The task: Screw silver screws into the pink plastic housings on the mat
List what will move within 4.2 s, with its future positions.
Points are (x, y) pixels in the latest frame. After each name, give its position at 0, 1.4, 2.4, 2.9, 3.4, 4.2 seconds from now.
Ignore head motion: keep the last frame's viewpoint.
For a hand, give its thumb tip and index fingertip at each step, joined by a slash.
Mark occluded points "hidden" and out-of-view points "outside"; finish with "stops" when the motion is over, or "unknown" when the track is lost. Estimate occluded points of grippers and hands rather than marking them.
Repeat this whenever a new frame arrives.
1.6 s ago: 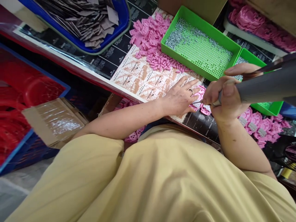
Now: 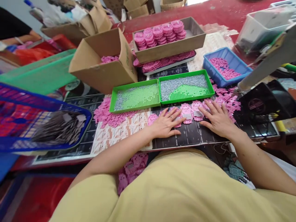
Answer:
pink plastic housing: (153, 120) (125, 140) (123, 142) (125, 140) (120, 144) (118, 143)
pink plastic housing: (164, 113) (135, 141) stops
pink plastic housing: (175, 115) (145, 139) stops
pink plastic housing: (197, 110) (165, 134) stops
pink plastic housing: (207, 107) (167, 138) stops
left hand: (180, 133)/(186, 119) (127, 156)/(131, 144) (124, 159)/(126, 148) (125, 156)/(128, 149) (113, 140)/(119, 135) (111, 147)/(119, 144)
right hand: (200, 121)/(198, 109) (105, 130)/(109, 127) (106, 120)/(110, 119) (116, 135)/(121, 132) (121, 128)/(125, 127) (120, 131)/(123, 131)

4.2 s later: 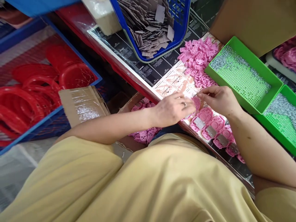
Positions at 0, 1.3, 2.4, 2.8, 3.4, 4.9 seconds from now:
pink plastic housing: (223, 136) (223, 136) (223, 136) (223, 136) (223, 136) (230, 135)
left hand: (190, 107)/(192, 108) (208, 129)/(212, 117) (200, 131)/(203, 125) (199, 132)/(202, 125) (184, 87)/(186, 87) (223, 141)/(221, 140)
right hand: (198, 96)/(197, 97) (213, 104)/(216, 104) (205, 101)/(210, 97) (208, 96)/(208, 97) (231, 112)/(233, 113) (243, 118)/(242, 113)

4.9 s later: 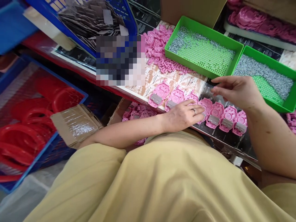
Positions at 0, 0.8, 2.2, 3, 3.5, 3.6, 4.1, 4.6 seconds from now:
pink plastic housing: (215, 115) (215, 115) (216, 111) (216, 112) (217, 112) (216, 113) (219, 107) (216, 110)
left hand: (199, 116)/(200, 117) (203, 117)/(203, 118) (217, 123)/(212, 122) (214, 121)/(214, 123) (213, 121)/(209, 122) (213, 123)/(210, 123) (226, 126)/(221, 125) (228, 129)/(222, 128)
right hand: (209, 88)/(211, 85) (200, 96)/(202, 97) (216, 99)/(217, 101) (204, 78)/(199, 79) (191, 70)/(190, 78) (190, 70)/(189, 77) (235, 101)/(234, 101) (227, 105)/(227, 106)

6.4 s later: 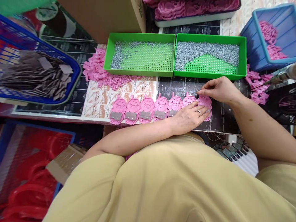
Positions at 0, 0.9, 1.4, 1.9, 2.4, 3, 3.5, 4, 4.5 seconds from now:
small pink plastic clip: hidden hidden (243, 108) (243, 108) (239, 106) (235, 111) (233, 111) (222, 107) (211, 102)
left hand: (202, 116)/(208, 113) (200, 117)/(206, 115) (198, 117)/(207, 116) stops
right hand: (193, 93)/(199, 94) (237, 100)/(250, 89) (250, 110)/(250, 106) (237, 112)/(236, 111) (245, 104)/(241, 102) (237, 111)/(235, 106) (229, 113)/(229, 110) (235, 119)/(223, 117) (214, 106)/(210, 105)

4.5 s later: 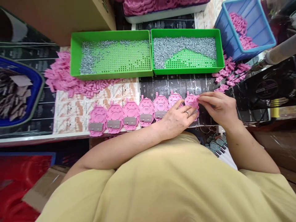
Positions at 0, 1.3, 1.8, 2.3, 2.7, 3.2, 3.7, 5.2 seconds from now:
pink plastic housing: (175, 101) (175, 101) (177, 110) (176, 106) (176, 106) (176, 106) (178, 104) (179, 105)
small pink plastic clip: hidden (213, 94) (220, 93) (216, 99) (218, 99) (217, 101) (216, 99) (177, 96)
left hand: (192, 116)/(196, 114) (197, 111)/(199, 105) (190, 97)/(190, 97) (180, 109)/(184, 107) (176, 114)/(177, 113) (173, 117)/(176, 114) (179, 118)/(180, 116) (177, 118)/(178, 118)
right hand: (200, 101)/(197, 101) (211, 98)/(209, 95) (219, 94)/(219, 90) (218, 98)/(217, 97) (219, 102)/(216, 98) (223, 103)/(216, 101) (218, 102)/(216, 101) (182, 96)/(180, 98)

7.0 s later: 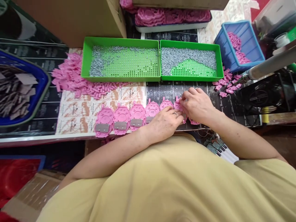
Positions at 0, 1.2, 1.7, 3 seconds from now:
pink plastic housing: (180, 109) (175, 120) (175, 120) (162, 118)
small pink plastic clip: (181, 101) (173, 113) (165, 139) hidden
left hand: (182, 120)/(180, 121) (173, 117)/(171, 120) (172, 145)/(165, 147) (159, 112)/(165, 108)
right hand: (182, 104)/(182, 105) (176, 120)/(173, 122) (174, 143)/(164, 143) (170, 106)/(169, 103)

